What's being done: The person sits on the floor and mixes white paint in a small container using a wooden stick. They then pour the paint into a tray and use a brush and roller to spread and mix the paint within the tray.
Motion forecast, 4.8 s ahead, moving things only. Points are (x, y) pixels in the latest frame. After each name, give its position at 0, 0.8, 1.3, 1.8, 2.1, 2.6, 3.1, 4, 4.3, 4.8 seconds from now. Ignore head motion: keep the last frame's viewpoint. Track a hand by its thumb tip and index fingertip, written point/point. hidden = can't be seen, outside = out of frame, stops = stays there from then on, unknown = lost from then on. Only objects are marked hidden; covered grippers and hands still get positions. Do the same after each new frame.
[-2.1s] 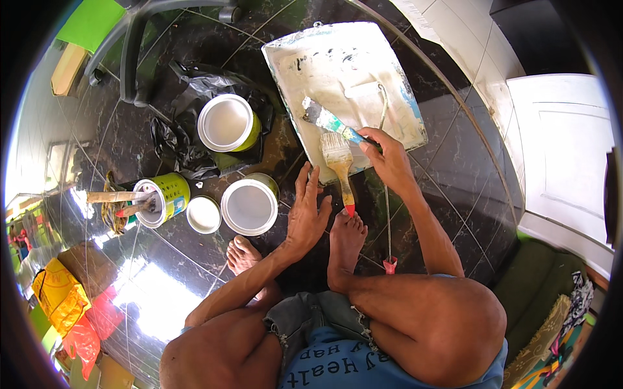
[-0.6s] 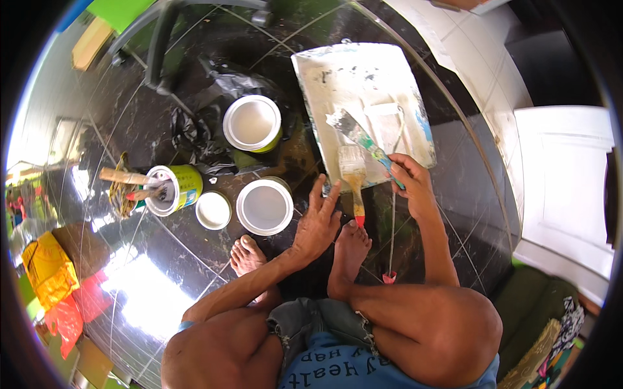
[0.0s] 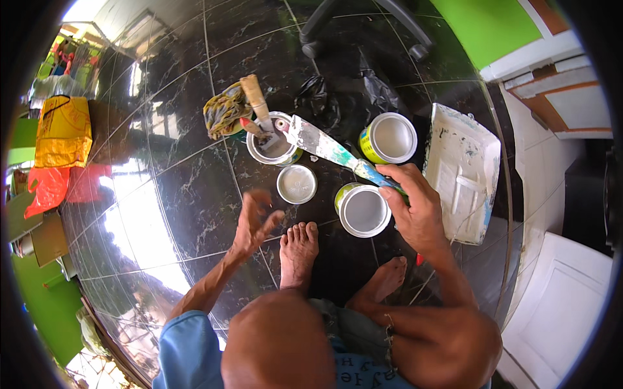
paint-stained putty knife: (349, 160) (318, 159) (318, 162) (327, 157) (326, 153) (325, 154) (321, 150) (319, 160) (329, 159) (314, 167)
left hand: (283, 218)/(267, 192) (294, 170)/(253, 140) (294, 167)/(259, 136) (294, 166)/(259, 136) (296, 167)/(259, 136) (294, 166)/(257, 135) (294, 166)/(256, 135) (296, 166)/(258, 135) (298, 169)/(248, 141) (254, 138)/(247, 115)
right hand: (386, 189)/(383, 167) (354, 177)/(336, 159) (357, 186)/(334, 170) (369, 169)/(349, 154) (365, 168)/(350, 152) (363, 167)/(349, 150) (361, 165)/(342, 149) (352, 177)/(338, 160) (363, 180)/(350, 161) (355, 182)/(337, 168)

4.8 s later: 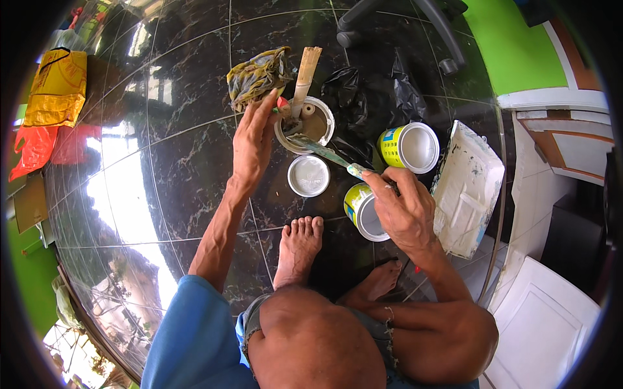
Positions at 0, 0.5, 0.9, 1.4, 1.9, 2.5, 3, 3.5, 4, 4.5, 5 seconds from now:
paint-stained putty knife: (346, 164) (360, 154) (360, 154) (363, 152) (363, 152) (352, 161) (332, 167) (342, 176) (372, 167) (356, 173) (365, 178)
small red-tipped paintbrush: (285, 112) (281, 112) (277, 118) (295, 130) (289, 124) stops
left hand: (278, 120)/(275, 93) (280, 115)/(275, 105) (268, 123)/(258, 107) (284, 137)/(278, 121) (290, 130)/(284, 112) (272, 141)/(255, 114) (306, 157)/(279, 117) (311, 158)/(278, 115) (311, 158)/(278, 117) (309, 156)/(276, 119) (313, 156)/(274, 123)
right hand: (383, 188)/(373, 171) (388, 182)/(387, 166) (386, 179)/(384, 163) (387, 177)/(386, 161) (389, 183)/(388, 167) (382, 192)/(374, 171) (353, 205)/(348, 178) (376, 204)/(364, 181) (409, 193)/(402, 172) (382, 193)/(375, 174) (391, 199)/(388, 181)

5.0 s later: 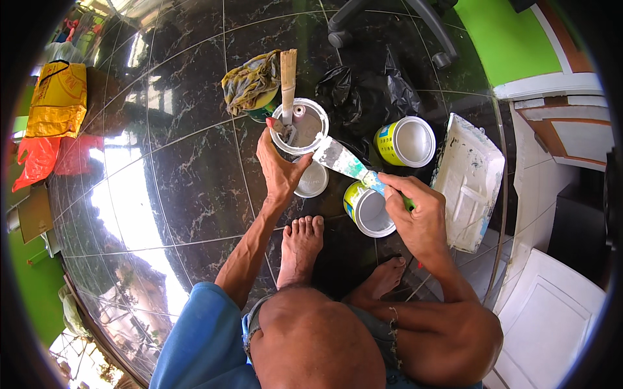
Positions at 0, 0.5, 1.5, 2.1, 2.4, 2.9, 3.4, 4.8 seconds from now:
paint-stained putty knife: (362, 173) (456, 193) (470, 146) (473, 155) (462, 152) (448, 173) (453, 163) (458, 154)
left hand: (311, 155)/(271, 125) (285, 165)/(263, 138) (398, 233)/(393, 211) (401, 232)/(399, 212) (400, 232)/(399, 213) (405, 231)/(410, 209) stops
right hand: (389, 192)/(385, 174) (474, 221)/(473, 212) (469, 154)/(472, 146) (472, 162)/(473, 154) (463, 168)/(466, 158) (443, 204)/(447, 186) (445, 194)/(448, 178) (454, 172)/(461, 158)

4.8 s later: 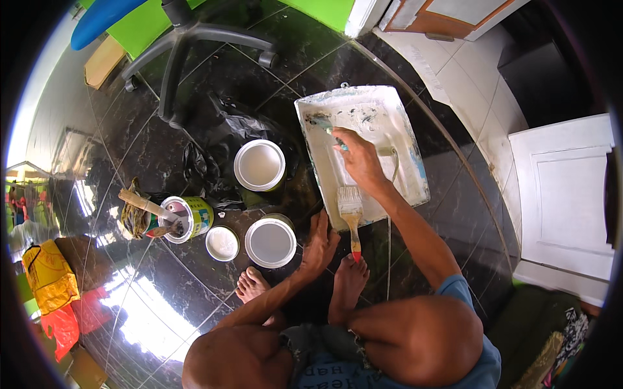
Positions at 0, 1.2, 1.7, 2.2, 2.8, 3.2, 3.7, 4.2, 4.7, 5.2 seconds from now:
paint-stained putty knife: (329, 129) (361, 103) (393, 119) (408, 127) (407, 150) (407, 156) (401, 161) (390, 147) (386, 154) (386, 154)
white paint tray: (362, 156) (364, 159) (378, 165) (380, 175) (383, 175) (375, 170) (367, 166) (363, 166) (371, 163) (371, 162)
long paint roller with red handle: (389, 229) (389, 229) (389, 229) (389, 229) (389, 229) (389, 229) (389, 229) (389, 229) (380, 241) (341, 260)
left hand: (333, 231)/(326, 208) (330, 227)/(322, 221) (330, 222)/(322, 214) (326, 228)/(324, 212) (331, 228)/(329, 211) (329, 229)/(324, 208) (328, 228)/(321, 204) (328, 230)/(319, 202) (335, 229)/(324, 204) (311, 255)/(314, 239)
right hand: (340, 148)/(334, 131) (382, 107)/(366, 96) (420, 125)/(404, 113) (428, 138)/(415, 124) (421, 168)/(414, 147) (421, 172)/(415, 157) (405, 178)/(404, 164) (400, 165)/(402, 151) (399, 298)/(402, 297) (435, 298)/(435, 293)

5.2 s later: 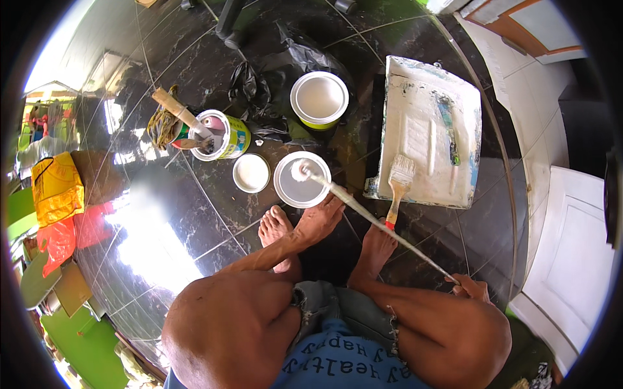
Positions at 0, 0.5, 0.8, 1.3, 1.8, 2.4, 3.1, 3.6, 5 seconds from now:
paint-stained putty knife: (451, 131) (451, 131) (451, 131) (451, 131) (451, 131) (451, 131) (451, 131) (451, 131) (461, 146)
long paint roller with red handle: (375, 222) (356, 207) (341, 201) (375, 96) (306, 59) (307, 84) (303, 65) (297, 52) (297, 52)
open lime-green paint can: (303, 180) (274, 158) (262, 154) (273, 158) (262, 167) (263, 168) (256, 170) (251, 161) (251, 161)
left hand: (341, 210)/(349, 193) (320, 190)/(327, 178) (298, 188)/(298, 178) (288, 195)/(284, 184) (286, 198)/(276, 188) (287, 200)/(279, 189) (283, 202)/(279, 193) (295, 217)/(297, 207) (377, 123)/(367, 109)
right hand: (448, 293)/(448, 288) (416, 261)/(414, 252) (407, 258)/(402, 248) (451, 66)/(446, 63) outside (329, 22)/(328, 24) (323, 24)/(303, 23) (444, 72)/(441, 60) (460, 165)/(461, 152)

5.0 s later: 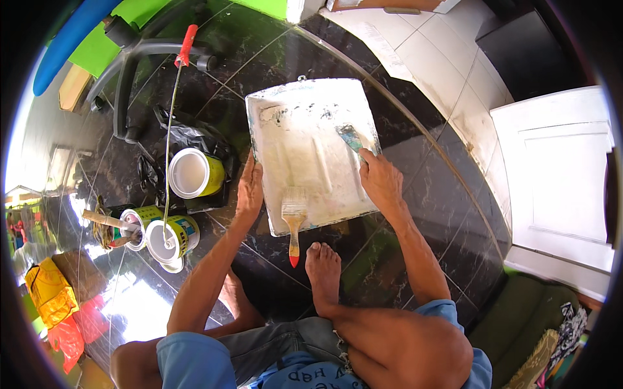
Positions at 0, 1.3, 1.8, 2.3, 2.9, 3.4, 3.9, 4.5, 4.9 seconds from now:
paint-stained putty knife: (357, 146) (360, 175) (358, 164) (355, 171) (350, 153) (358, 148) (361, 147) (346, 147) (356, 127)
white paint tray: (314, 156) (315, 187) (313, 189) (312, 190) (311, 190) (312, 187) stops
left hand: (259, 165)/(253, 153) (340, 109)/(335, 111) (336, 110)/(336, 113) (335, 110)/(333, 114) (330, 110)/(328, 112) (329, 109)/(327, 110) (329, 108)/(326, 109) (331, 109)/(330, 111) (331, 107)/(334, 108)
right hand: (365, 166)/(362, 151) (368, 203)/(369, 186) (364, 193)/(364, 180) (362, 190)/(361, 179) (355, 175)/(355, 162) (369, 176)/(364, 155) (374, 171)/(368, 153) (369, 164)/(355, 145) (390, 142)/(378, 126)

